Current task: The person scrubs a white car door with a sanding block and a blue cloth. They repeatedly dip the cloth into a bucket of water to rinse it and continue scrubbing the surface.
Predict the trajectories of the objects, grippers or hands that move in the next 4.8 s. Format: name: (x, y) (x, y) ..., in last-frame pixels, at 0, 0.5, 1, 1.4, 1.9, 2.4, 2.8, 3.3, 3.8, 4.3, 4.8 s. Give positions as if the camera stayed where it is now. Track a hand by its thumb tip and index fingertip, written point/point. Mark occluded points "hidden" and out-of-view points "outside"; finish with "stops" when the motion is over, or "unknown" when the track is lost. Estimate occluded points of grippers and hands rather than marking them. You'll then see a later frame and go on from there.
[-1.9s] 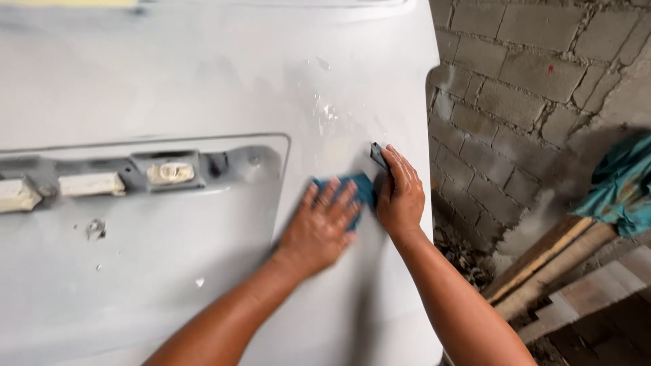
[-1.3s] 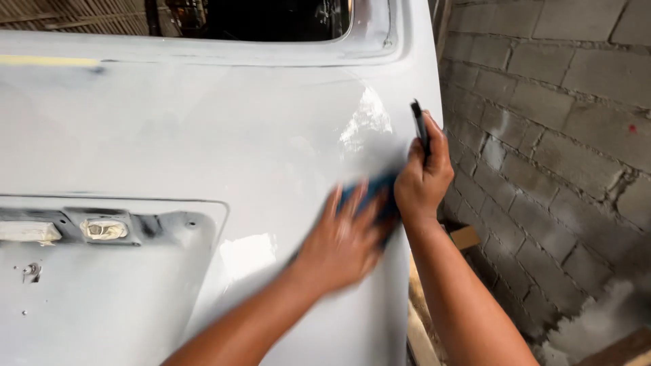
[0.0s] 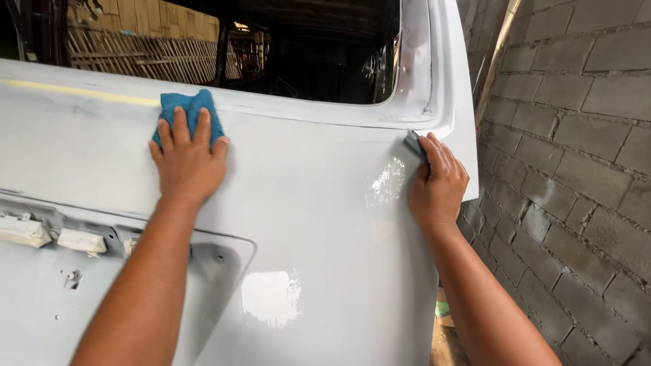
blue cloth: (189, 118) (344, 161) (379, 155) (137, 154) (180, 160) (182, 155) (185, 152) (301, 158) (408, 125) (263, 148) (189, 191)
dark gray sanding block: (415, 145) (413, 135) (421, 130) (417, 130) (282, 232) (259, 262) (268, 248) (368, 191) (453, 118) (415, 124) (350, 123)
left hand: (228, 139)/(205, 107) (352, 207)/(359, 166) (398, 201)/(400, 162) (184, 174)/(158, 145) (215, 198)/(203, 160) (211, 185)/(200, 149) (214, 188)/(203, 152) (319, 202)/(321, 163) (421, 155)/(425, 125) (280, 185)/(279, 149) (220, 224)/(211, 188)
right hand: (429, 163)/(422, 139) (425, 154)/(418, 131) (429, 148)/(426, 124) (426, 149)/(421, 122) (286, 282)/(279, 231) (263, 301)/(264, 232) (282, 276)/(285, 210) (361, 243)/(376, 191) (450, 135)/(460, 112) (398, 160)/(415, 120) (330, 168)/(352, 120)

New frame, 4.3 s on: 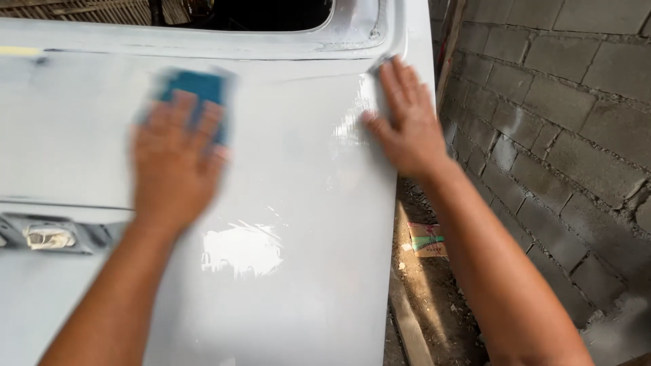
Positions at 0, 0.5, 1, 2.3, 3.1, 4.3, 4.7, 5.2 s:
blue cloth: (193, 107) (102, 167) (141, 282) (94, 314) (88, 316) (199, 261) (193, 259) (159, 175)
dark gray sanding block: (382, 69) (299, 68) (190, 159) (228, 188) outside (359, 150) (328, 249) (298, 129)
left hand: (222, 153)/(215, 108) (151, 204)/(132, 162) (164, 329)/(151, 276) (121, 365)/(117, 311) outside/(112, 313) (250, 302)/(234, 257) (248, 302)/(229, 253) (200, 205)/(185, 156)
right hand: (364, 115)/(383, 63) (280, 129)/(302, 65) (203, 201)/(206, 143) (221, 248)/(230, 188) outside (342, 214)/(361, 145) (344, 316)/(325, 249) (295, 190)/(300, 126)

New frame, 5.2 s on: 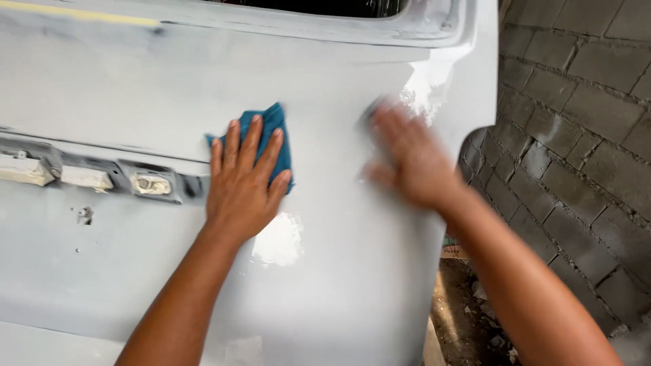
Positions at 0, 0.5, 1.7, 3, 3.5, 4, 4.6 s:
blue cloth: (257, 144) (169, 104) (100, 90) (105, 83) (132, 83) (148, 90) (165, 91)
dark gray sanding block: (375, 113) (412, 58) (153, 127) (309, 68) (296, 61) (292, 41) (342, 48)
left hand: (288, 172)/(278, 130) (204, 128)/(185, 88) (129, 110)/(109, 75) (142, 106)/(120, 72) (170, 108)/(147, 70) (180, 116)/(163, 79) (199, 120)/(180, 82)
right hand: (367, 166)/(376, 111) (377, 82)/(421, 48) (167, 170)/(158, 109) (281, 117)/(309, 67) (272, 105)/(301, 55) (271, 71)/(291, 35) (316, 74)/(345, 42)

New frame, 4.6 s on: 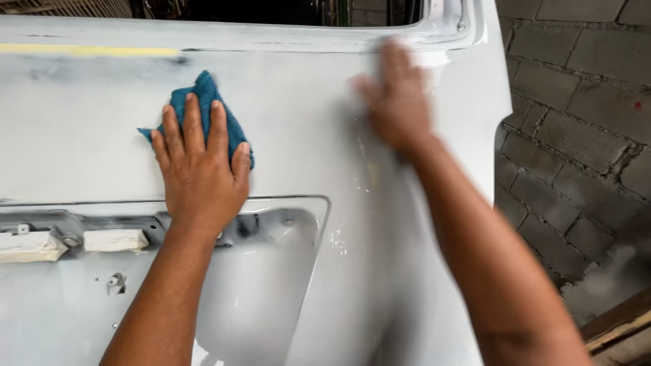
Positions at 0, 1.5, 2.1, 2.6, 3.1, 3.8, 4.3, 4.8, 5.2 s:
blue cloth: (201, 120) (296, 105) (249, 107) (159, 121) (124, 121) (166, 128) (265, 139) (454, 94) (491, 67)
dark gray sanding block: (387, 49) (420, 49) (329, 77) (235, 76) (252, 46) (233, 178) (360, 190) (518, 54) (516, 56)
left hand: (244, 148)/(216, 107) (328, 134)/(303, 94) (286, 135)/(260, 92) (200, 150)/(169, 106) (171, 151)/(135, 108) (210, 151)/(182, 108) (304, 170)/(286, 123) (480, 133)/(482, 89) (510, 101)/(511, 62)
right hand: (362, 80)/(386, 42) (401, 82)/(417, 36) (325, 134)/(330, 76) (225, 127)/(248, 65) (222, 98)/(252, 41) (236, 251)/(236, 179) (363, 243)/(370, 183) (505, 75)/(523, 45) (508, 76)/(516, 49)

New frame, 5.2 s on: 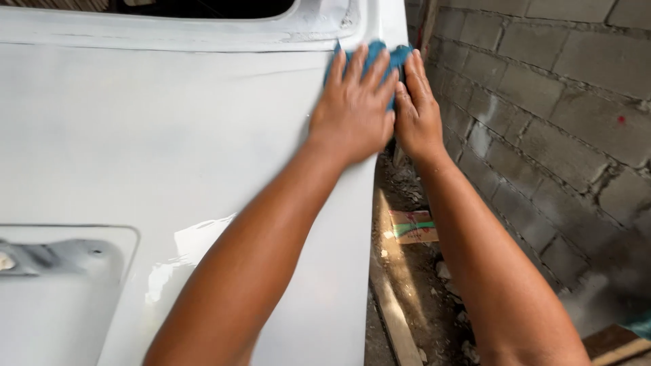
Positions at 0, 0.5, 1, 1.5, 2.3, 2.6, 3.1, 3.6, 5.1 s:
blue cloth: (368, 71) (129, 170) (109, 347) outside outside outside (44, 361) (112, 352) outside
dark gray sanding block: (409, 59) (271, 153) (187, 173) (187, 154) outside (297, 145) (330, 175) (271, 255) (231, 343)
left hand: (392, 112)/(393, 65) (179, 199)/(145, 150) outside/(129, 330) outside/(75, 343) outside/(56, 349) outside/(60, 349) outside/(64, 338) outside/(147, 333) outside
right hand: (401, 82)/(411, 51) (285, 216)/(272, 150) (204, 251)/(197, 170) (184, 229)/(199, 151) outside/(134, 338) (259, 190)/(311, 135) (291, 233)/(325, 170) (279, 324)/(276, 250) outside/(234, 347)

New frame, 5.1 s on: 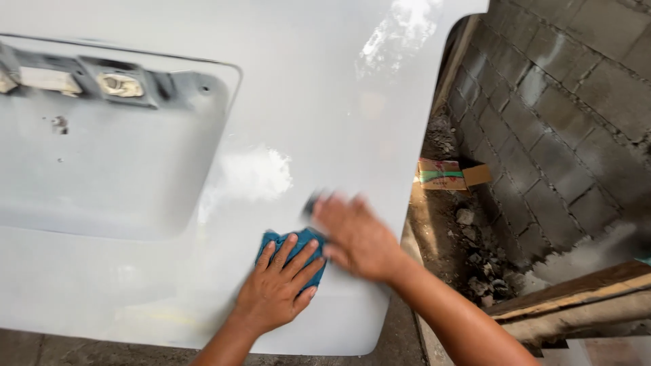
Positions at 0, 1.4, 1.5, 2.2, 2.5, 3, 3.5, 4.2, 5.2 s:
blue cloth: (293, 256) (92, 210) (92, 212) (90, 207) (89, 210) (91, 210) (92, 210) (249, 139) outside
dark gray sanding block: (314, 207) (187, 140) (164, 227) (136, 152) (175, 137) (149, 179) (148, 231) (372, 105) outside
left hand: (314, 291)/(320, 259) (120, 232)/(106, 198) (118, 231)/(104, 196) (117, 231)/(102, 197) (119, 231)/(103, 197) (119, 231)/(103, 197) (116, 232)/(105, 198) (251, 179)/(261, 145) (90, 22)/outside
right hand: (325, 250)/(318, 209) (169, 198)/(181, 146) (144, 286)/(152, 235) (116, 219)/(137, 154) (175, 191)/(172, 136) (136, 235)/(149, 180) (134, 293)/(143, 232) (340, 144)/(379, 104) (291, 11)/outside

